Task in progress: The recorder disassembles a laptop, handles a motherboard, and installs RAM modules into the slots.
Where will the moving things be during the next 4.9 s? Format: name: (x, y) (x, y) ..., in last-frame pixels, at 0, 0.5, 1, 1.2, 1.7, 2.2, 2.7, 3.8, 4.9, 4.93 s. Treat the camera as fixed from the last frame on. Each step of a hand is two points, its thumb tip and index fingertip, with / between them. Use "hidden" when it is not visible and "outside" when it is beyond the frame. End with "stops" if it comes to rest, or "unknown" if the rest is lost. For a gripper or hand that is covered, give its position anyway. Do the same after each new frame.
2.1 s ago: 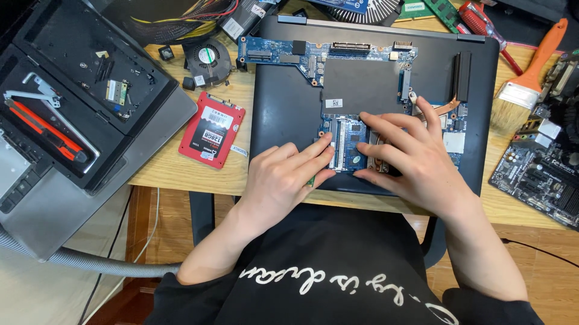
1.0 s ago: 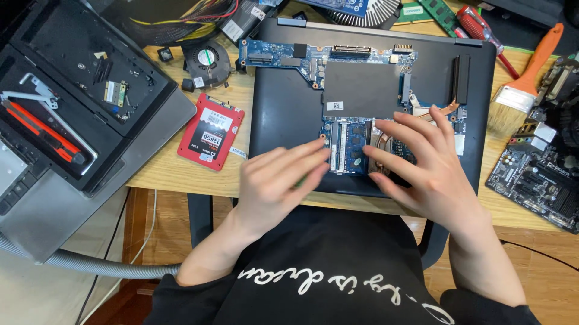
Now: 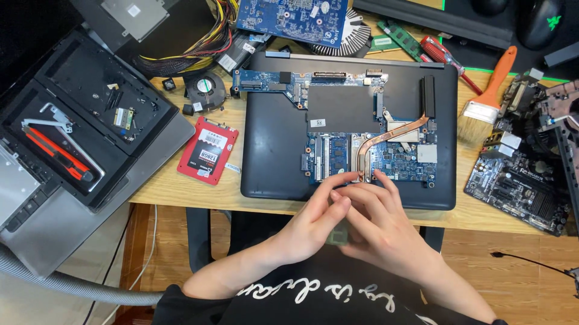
blue laptop motherboard with copper heat pipe: (346, 125) (346, 125) (346, 125) (346, 125) (346, 125) (346, 125) (314, 125) (329, 129) (324, 116) (325, 116)
green laptop RAM module: (339, 229) (348, 231) (361, 217) (361, 215) (420, 194) (431, 168) (424, 185) (474, 259) (458, 179) (460, 175)
left hand: (343, 200)/(354, 176) (353, 208)/(366, 178) (359, 224)/(368, 230) (355, 221)/(361, 235) (320, 198)/(320, 180) (272, 148)/(251, 117) (267, 149)/(267, 131) (294, 194)/(274, 130) (304, 182)/(285, 132) (304, 182)/(285, 133)
right hand: (344, 245)/(337, 198) (346, 254)/(345, 201) (359, 246)/(359, 195) (362, 243)/(363, 194) (402, 221)/(425, 176) (420, 191)/(451, 149) (434, 215)/(436, 167) (492, 265)/(492, 212) (489, 202)/(471, 145) (488, 198)/(470, 142)

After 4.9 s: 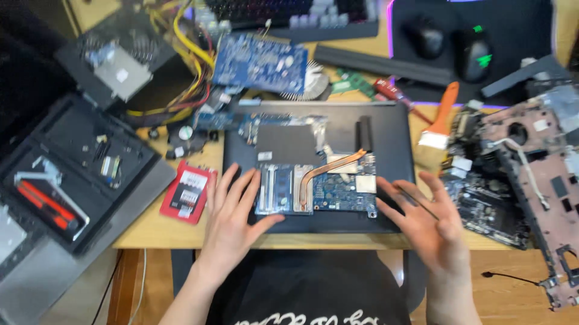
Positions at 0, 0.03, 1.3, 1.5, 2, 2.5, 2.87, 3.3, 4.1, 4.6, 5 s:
blue laptop motherboard with copper heat pipe: (291, 157) (292, 157) (304, 161) stops
green laptop RAM module: (418, 204) (419, 201) (327, 227) (330, 223) (322, 207) (330, 202) (334, 203) (310, 205) (292, 197) stops
left hand: (280, 219)/(257, 174) (280, 219)/(258, 175) (321, 258)/(318, 197) (317, 238)/(315, 191) (315, 209)/(320, 184) (317, 213)/(322, 207) (310, 218)/(313, 195) (290, 234)/(276, 173) (291, 226)/(278, 173) stops
right hand: (445, 224)/(425, 172) (443, 221)/(424, 170) (331, 255)/(333, 208) (331, 252)/(337, 202) (323, 235)/(337, 190) (326, 229)/(344, 194) (338, 229)/(342, 196) (324, 228)/(310, 199) (303, 220)/(287, 192) (303, 221)/(285, 192) (302, 220)/(285, 182)

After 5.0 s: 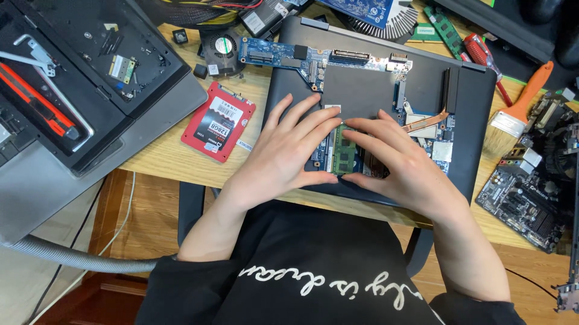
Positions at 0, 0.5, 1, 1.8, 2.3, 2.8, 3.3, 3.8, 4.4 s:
right hand: (349, 179)/(345, 131) (352, 182)/(358, 120) (351, 180)/(357, 121) (353, 181)/(357, 123) (358, 158)/(349, 121) (356, 157)/(345, 121) (355, 160)/(343, 121) (355, 158)/(344, 121) (352, 156)/(346, 123)

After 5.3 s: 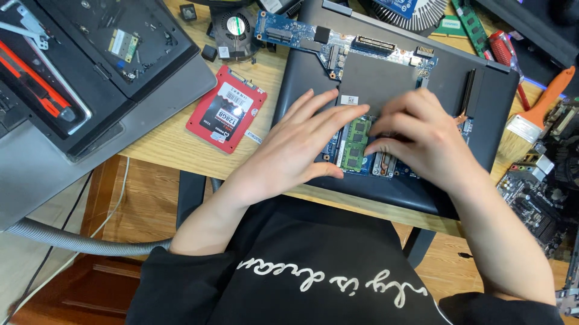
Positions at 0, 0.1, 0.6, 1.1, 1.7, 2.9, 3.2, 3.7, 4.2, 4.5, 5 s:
blue laptop motherboard with copper heat pipe: (384, 108) (384, 108) (384, 108) (384, 108) (384, 108) (384, 108) (384, 108) (389, 102) (388, 96) stops
green laptop RAM module: (356, 144) (356, 145) (357, 143) (358, 143) (358, 143) (359, 143) (359, 143) (362, 140) (361, 137) stops
left hand: (341, 177)/(360, 105) (342, 177)/(363, 102) (344, 177)/(362, 99) (345, 177)/(366, 101) (344, 176)/(364, 101) (347, 178)/(365, 106) (345, 177)/(362, 104) (346, 174)/(361, 107) (353, 164)/(367, 103) stops
right hand: (369, 153)/(375, 127) (370, 154)/(375, 135) (374, 158)/(371, 142) (375, 165)/(367, 148) (371, 173)/(364, 151) (369, 173)/(376, 131) (359, 174)/(377, 111) (378, 160)/(394, 119) (386, 156)/(389, 138) (416, 163)/(423, 144) (428, 160)/(436, 141)

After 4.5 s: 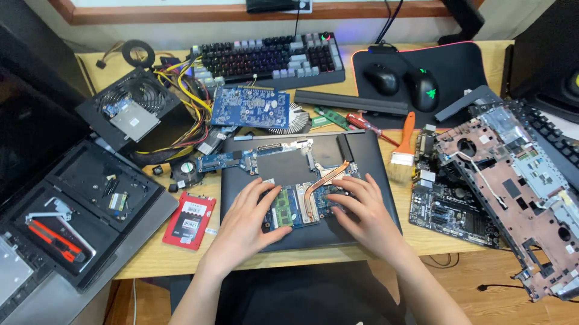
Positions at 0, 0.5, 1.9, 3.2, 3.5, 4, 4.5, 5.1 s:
blue laptop motherboard with copper heat pipe: (291, 176) (294, 176) (290, 176) (296, 174) (296, 173) (303, 181) (313, 181) (315, 189)
green laptop RAM module: (283, 209) (286, 207) (285, 206) (285, 205) (283, 203) (284, 210) (296, 211) (300, 222)
left hand: (288, 230)/(277, 188) (289, 228)/(278, 186) (292, 227)/(274, 182) (274, 144)/(268, 134) (275, 141)/(269, 137) (281, 143)/(275, 135) (242, 187)/(240, 181) (223, 165)/(245, 165)
right hand: (334, 213)/(330, 198) (345, 208)/(342, 193) (345, 206)/(342, 192) (350, 186)/(359, 155) (358, 173)/(368, 147) (377, 158)/(364, 157) (383, 159)/(371, 157) (389, 164)/(375, 162)

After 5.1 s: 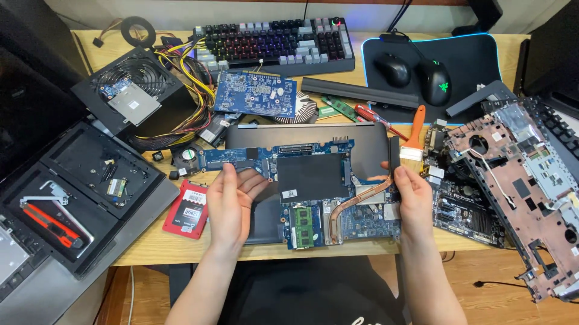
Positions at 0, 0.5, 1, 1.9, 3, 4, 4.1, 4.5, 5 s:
left hand: (225, 166)/(248, 165) (218, 167)/(245, 173) (214, 165)/(243, 168) (233, 167)/(243, 171) (231, 171)/(244, 174) (242, 182)/(247, 177) (242, 182)/(246, 177) (247, 184)/(246, 174) (246, 183)/(245, 173)

